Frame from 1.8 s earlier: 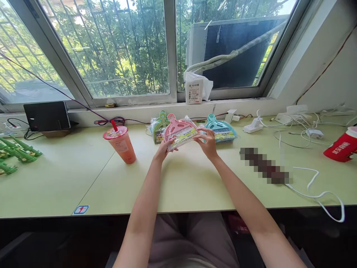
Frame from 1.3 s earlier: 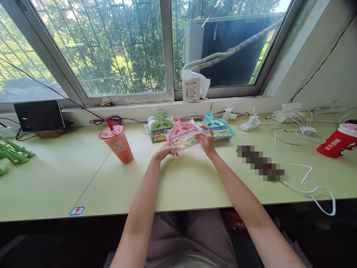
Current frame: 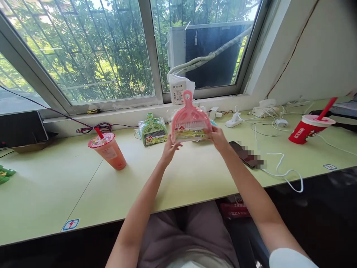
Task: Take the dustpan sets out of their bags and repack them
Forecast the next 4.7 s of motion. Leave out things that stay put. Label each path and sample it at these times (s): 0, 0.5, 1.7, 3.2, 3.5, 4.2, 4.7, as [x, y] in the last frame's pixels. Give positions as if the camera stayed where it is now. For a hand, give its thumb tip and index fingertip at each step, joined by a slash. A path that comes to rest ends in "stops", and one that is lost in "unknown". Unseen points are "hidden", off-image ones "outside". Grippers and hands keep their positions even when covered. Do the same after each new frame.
pink dustpan set in clear bag: [190, 122] [228, 125] [202, 126] [200, 123] [201, 123] [200, 126] [200, 129]
left hand: [180, 141]/[178, 134] [197, 136]/[197, 133] [202, 133]/[190, 126] [190, 129]/[187, 124] [189, 129]/[188, 124] [191, 133]/[187, 129] [193, 135]/[188, 131]
right hand: [204, 129]/[204, 126] [236, 137]/[238, 134] [214, 128]/[217, 126] [210, 127]/[212, 124] [210, 127]/[212, 124] [212, 129]/[213, 124] [213, 132]/[214, 126]

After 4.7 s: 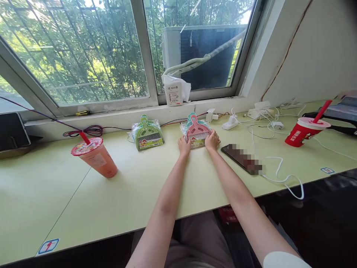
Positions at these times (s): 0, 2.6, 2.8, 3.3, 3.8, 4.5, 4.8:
pink dustpan set in clear bag: [197, 133] [202, 140] stops
green dustpan: [148, 135] [148, 135] [152, 143] [153, 144] [158, 152] [151, 143] [153, 141]
green hand brush with grey bristles: [149, 136] [149, 136] [152, 144] [153, 145] [159, 153] [152, 145] [154, 144]
yellow-green printed label card: [151, 143] [151, 143] [154, 151] [155, 153] [163, 164] [176, 172] [176, 172]
clear plastic bag: [147, 134] [147, 134] [151, 143] [153, 144] [157, 150] [148, 142] [151, 141]
left hand: [189, 139]/[184, 135] [144, 148]/[140, 147] [142, 151]/[141, 150] [142, 149]/[141, 148] [152, 151]/[151, 149] [142, 146]/[145, 145] [142, 145]/[146, 144]

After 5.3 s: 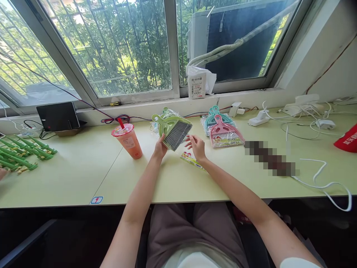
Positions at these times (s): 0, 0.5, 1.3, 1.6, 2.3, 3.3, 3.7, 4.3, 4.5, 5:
green dustpan: [176, 131] [180, 133] [186, 132] [188, 131] [178, 129] [166, 126] [162, 132] [167, 139] stops
green hand brush with grey bristles: [176, 133] [181, 135] [187, 133] [189, 133] [180, 133] [191, 142] [202, 135] [195, 142] stops
clear plastic bag: [173, 130] [171, 127] [156, 122] [148, 132] [144, 134] stops
left hand: [164, 133]/[168, 133] [162, 133]/[172, 131] [152, 133]/[154, 134] [153, 135]/[155, 132] [172, 135]/[172, 134] [152, 129]/[157, 133] [152, 130]/[156, 136] [156, 140]/[157, 141] [155, 139]/[157, 140] [156, 138]/[157, 139]
right hand: [190, 135]/[187, 138] [187, 138]/[189, 138] [194, 135]/[197, 135] [195, 135]/[199, 134] [193, 134]/[198, 126] [194, 130]/[189, 136] [203, 125]/[200, 128] [191, 134]/[192, 132] [189, 135]/[190, 133] [191, 135]/[188, 131]

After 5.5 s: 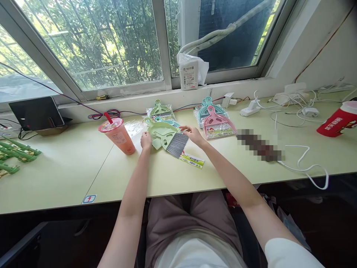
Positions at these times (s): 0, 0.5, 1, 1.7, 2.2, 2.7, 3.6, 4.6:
green dustpan: [160, 133] [161, 134] [169, 131] [180, 129] [180, 130] [178, 130] [183, 132] [183, 133]
green hand brush with grey bristles: [173, 141] [173, 143] [178, 149] [181, 133] [181, 134] [179, 135] [182, 135] [183, 136]
left hand: [147, 132]/[149, 133] [150, 132]/[151, 136] [156, 128]/[159, 127] [175, 130]/[171, 126] [171, 129]/[171, 127] [168, 130]/[168, 132] [175, 134]/[175, 132] [176, 134]/[176, 130]
right hand: [185, 133]/[178, 128] [181, 137]/[180, 132] [178, 137]/[178, 136] [191, 122]/[191, 122] [186, 125]/[185, 126] [184, 126]/[185, 128] [180, 127]/[178, 125] [183, 125]/[182, 125]

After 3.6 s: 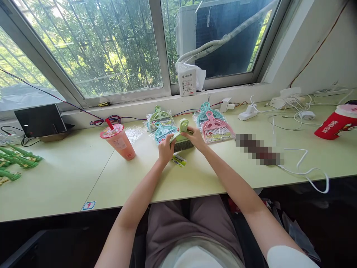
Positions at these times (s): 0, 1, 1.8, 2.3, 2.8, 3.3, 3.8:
green dustpan: [182, 137] [183, 137] [153, 128] [157, 132] [160, 130] [164, 132] [169, 133]
green hand brush with grey bristles: [182, 140] [183, 140] [156, 130] [160, 133] [162, 132] [166, 134] [170, 135]
yellow-green printed label card: [178, 160] [178, 160] [170, 159] [173, 160] [181, 154] [185, 155] [180, 142]
left hand: [174, 139]/[175, 137] [176, 139]/[176, 135] [150, 131]/[145, 129] [154, 133]/[151, 131] [156, 133]/[153, 131] [160, 134]/[157, 132] [163, 134]/[161, 133]
right hand: [179, 132]/[178, 130] [182, 130]/[181, 130] [173, 162]/[164, 159] [177, 165]/[170, 160] [183, 159]/[181, 154] [184, 157]/[176, 148] [183, 139]/[178, 142]

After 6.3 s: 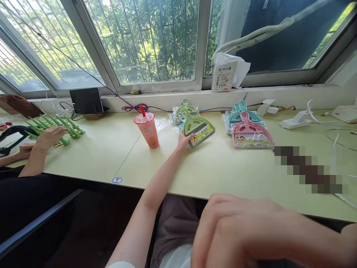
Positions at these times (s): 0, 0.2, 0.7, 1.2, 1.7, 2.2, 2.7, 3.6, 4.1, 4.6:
green dustpan: [197, 129] [197, 130] [195, 128] [194, 128] [204, 126] [203, 128] [209, 126] [215, 124] [213, 130] [201, 135]
green hand brush with grey bristles: [197, 130] [197, 131] [196, 130] [195, 130] [204, 128] [204, 129] [209, 128] [216, 126] [213, 131] [202, 136]
yellow-green printed label card: [200, 136] [201, 136] [199, 134] [199, 134] [209, 135] [208, 136] [213, 133] [219, 130] [217, 134] [206, 138]
clear plastic bag: [163, 124] [163, 124] [163, 124] [163, 124] [163, 124] [163, 124] [163, 126] [182, 118] [185, 123] [181, 122]
left hand: [196, 134]/[189, 126] [195, 134]/[188, 126] [193, 133]/[186, 125] [192, 133]/[186, 128] [201, 134]/[195, 126] [201, 134]/[195, 127] [170, 131]/[169, 124] [181, 130]/[188, 128] [191, 137]/[193, 135] [176, 128]/[178, 127]

